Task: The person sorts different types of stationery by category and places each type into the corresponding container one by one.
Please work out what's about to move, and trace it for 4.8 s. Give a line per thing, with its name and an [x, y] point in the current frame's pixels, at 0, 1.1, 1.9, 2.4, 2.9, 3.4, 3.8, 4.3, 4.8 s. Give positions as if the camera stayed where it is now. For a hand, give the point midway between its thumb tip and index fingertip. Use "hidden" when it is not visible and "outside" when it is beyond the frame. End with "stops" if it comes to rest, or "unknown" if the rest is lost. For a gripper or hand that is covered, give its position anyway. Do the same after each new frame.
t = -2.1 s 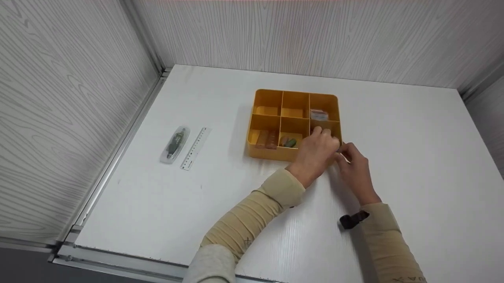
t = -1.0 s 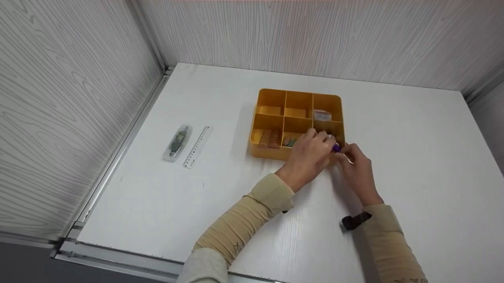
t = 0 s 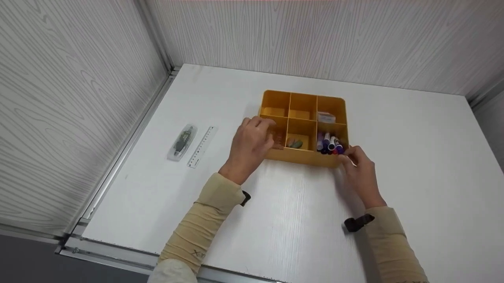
clear plastic ruler: [202, 146] [202, 146] [203, 143] [207, 144] [210, 142] [219, 132] [237, 129] [256, 131] [264, 137]
left hand: [269, 127] [202, 141] [196, 148] [197, 149] [202, 148] [213, 140] [228, 136] [244, 138] [251, 141]

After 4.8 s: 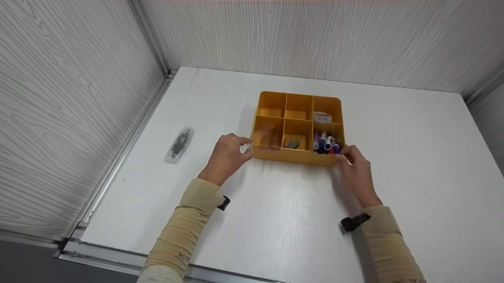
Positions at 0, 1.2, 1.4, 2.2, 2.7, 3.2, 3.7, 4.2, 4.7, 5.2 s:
clear case with green compass: [180, 145] [180, 145] [180, 145] [180, 145] [180, 143] [181, 142] [181, 142] [182, 143] [186, 141] [196, 133]
left hand: [248, 142] [257, 143] [258, 143] [218, 129] [189, 131] [179, 139] [176, 143] [176, 145] [181, 144] [191, 135]

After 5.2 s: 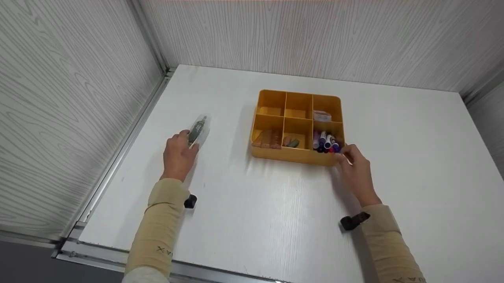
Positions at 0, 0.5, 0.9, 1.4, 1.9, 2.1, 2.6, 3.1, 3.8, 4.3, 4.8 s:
clear case with green compass: [195, 132] [208, 124] [223, 119] [251, 113] [287, 109] [296, 109] [313, 109] [326, 109] [330, 117] stops
left hand: [190, 134] [202, 126] [216, 121] [243, 117] [278, 112] [287, 113] [305, 112] [316, 111] [319, 115] [323, 110] [318, 102]

